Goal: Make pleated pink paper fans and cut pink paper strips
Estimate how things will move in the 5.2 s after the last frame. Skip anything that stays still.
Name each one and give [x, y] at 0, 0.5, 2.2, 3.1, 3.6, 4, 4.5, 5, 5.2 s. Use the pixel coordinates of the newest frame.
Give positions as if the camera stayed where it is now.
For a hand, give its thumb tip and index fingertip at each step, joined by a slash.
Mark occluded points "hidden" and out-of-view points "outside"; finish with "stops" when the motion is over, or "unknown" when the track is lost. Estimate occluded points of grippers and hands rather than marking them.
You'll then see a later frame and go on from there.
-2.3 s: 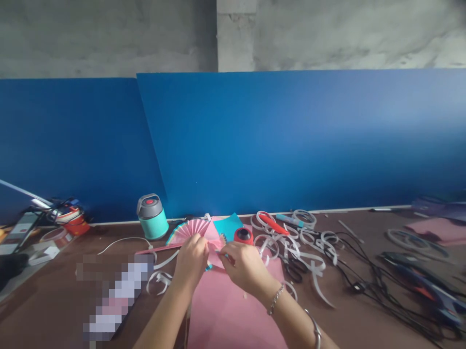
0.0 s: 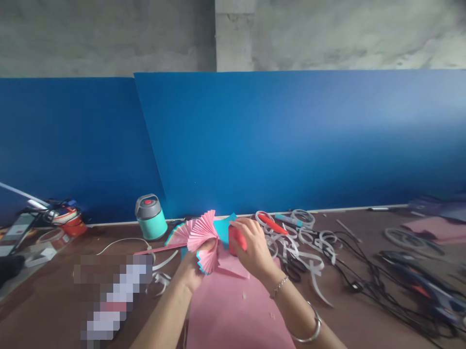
pleated pink paper fan with teal edge: [205, 241] [208, 247] [238, 300] [220, 322] [222, 324] [228, 316] [235, 305] [237, 316] [238, 318]
left hand: [217, 240]/[214, 239] [221, 246]/[223, 237] [228, 277]/[235, 276] [230, 281]/[238, 279] [232, 292]/[236, 269] [232, 289]/[233, 288] [230, 278]/[239, 284] [234, 282]/[233, 288] [230, 278]/[230, 290]
right hand: [235, 237]/[230, 231] [225, 243]/[226, 251] [233, 259]/[237, 268] [231, 277]/[233, 286] [236, 278]/[234, 287] [234, 283]/[231, 281] [238, 283]/[229, 284] [234, 281]/[231, 284] [233, 281]/[232, 283]

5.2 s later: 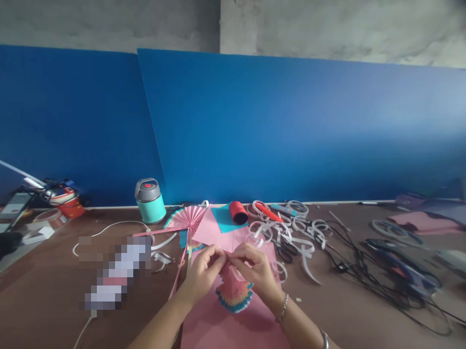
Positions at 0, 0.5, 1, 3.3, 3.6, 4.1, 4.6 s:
pleated pink paper fan with teal edge: [234, 289] [237, 281] [239, 274] [237, 290] [242, 281] [250, 281] [250, 289]
left hand: [228, 255]/[228, 266] [222, 249]/[226, 257] [219, 247]/[225, 252] [227, 249]/[225, 258] [230, 264]/[228, 266] [223, 255]/[219, 267] [232, 270]/[230, 268]
right hand: [231, 258]/[230, 260] [234, 255]/[233, 258] [235, 253]/[236, 254] [228, 260]/[231, 265] [235, 256]/[240, 261] [238, 252]/[240, 257] [233, 256]/[238, 263]

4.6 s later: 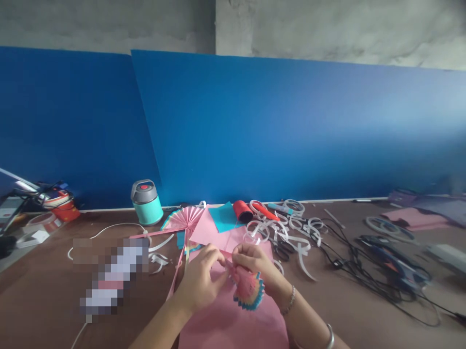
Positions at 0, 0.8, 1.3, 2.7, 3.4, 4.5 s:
pleated pink paper fan with teal edge: [248, 288] [245, 296] [244, 307] [238, 292] [233, 292] [237, 291]
right hand: [231, 255]/[235, 262] [233, 265]/[230, 268] [229, 270]/[230, 277] [231, 259]/[229, 264] [230, 257]/[233, 263] [227, 260]/[228, 266]

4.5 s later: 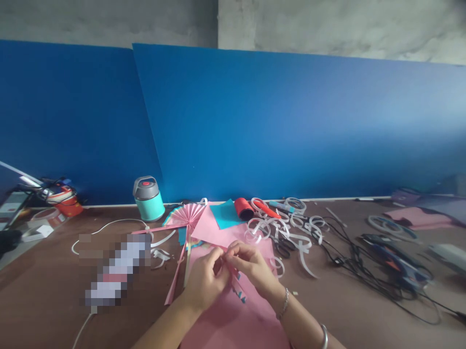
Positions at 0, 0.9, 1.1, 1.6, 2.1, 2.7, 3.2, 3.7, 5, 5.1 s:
pleated pink paper fan with teal edge: [237, 286] [243, 280] [244, 280] [246, 283] [240, 283] [231, 283] [228, 289] [224, 287] [228, 285] [228, 283]
left hand: [229, 261]/[226, 268] [224, 259]/[224, 267] [224, 255]/[223, 266] [230, 259]/[231, 264] [227, 254]/[229, 263] [223, 256]/[224, 266] [228, 259]/[231, 265] [221, 258]/[230, 252] [225, 262]/[228, 265] [224, 261]/[228, 265]
right hand: [228, 256]/[229, 262] [232, 249]/[234, 254] [234, 251]/[235, 255] [231, 256]/[232, 261] [229, 260]/[230, 265] [235, 250]/[237, 254] [229, 252]/[233, 260] [224, 262]/[225, 269] [228, 259]/[229, 263] [228, 259]/[228, 263]

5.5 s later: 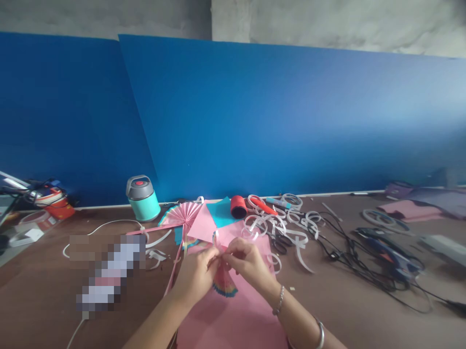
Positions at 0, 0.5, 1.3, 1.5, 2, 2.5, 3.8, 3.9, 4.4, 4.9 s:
pleated pink paper fan with teal edge: [224, 280] [225, 282] [224, 281] [224, 281] [225, 282] [224, 277] [236, 269] [239, 268] [237, 282] [231, 273]
left hand: [217, 258]/[221, 266] [219, 257]/[220, 264] [219, 255]/[221, 263] [219, 255]/[219, 263] [218, 257]/[219, 264] [216, 256]/[219, 260] [212, 253]/[203, 263] [216, 252]/[205, 263] [218, 246]/[211, 266] [222, 246]/[215, 260]
right hand: [224, 257]/[226, 261] [225, 254]/[230, 254] [229, 257]/[223, 256] [229, 257]/[223, 260] [227, 265]/[226, 264] [228, 256]/[221, 260] [238, 257]/[239, 259] [238, 257]/[239, 258] [237, 255]/[238, 258] [235, 257]/[234, 259]

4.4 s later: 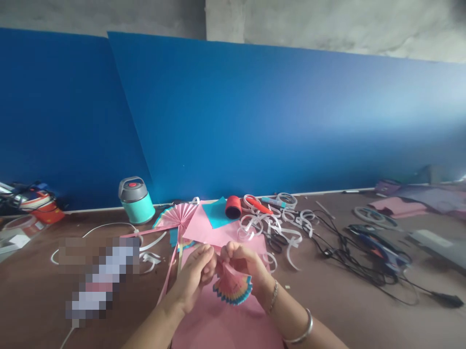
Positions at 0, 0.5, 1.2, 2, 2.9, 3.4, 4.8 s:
pleated pink paper fan with teal edge: [233, 283] [227, 274] [218, 262] [203, 262] [206, 268] [205, 265] [177, 292]
black-handled scissors: [273, 242] [273, 242] [271, 237] [272, 251] [212, 262] [211, 261] [224, 239]
left hand: [214, 247]/[207, 267] [218, 248]/[211, 261] [213, 245]/[215, 251] [196, 237]/[203, 242] [202, 243]/[208, 241] [201, 242]/[207, 241] [174, 277]/[177, 273]
right hand: [232, 255]/[234, 258] [231, 258]/[230, 259] [280, 245]/[273, 238] [283, 254]/[277, 254] [218, 263]/[217, 259] [216, 264]/[212, 254] [227, 247]/[223, 241]

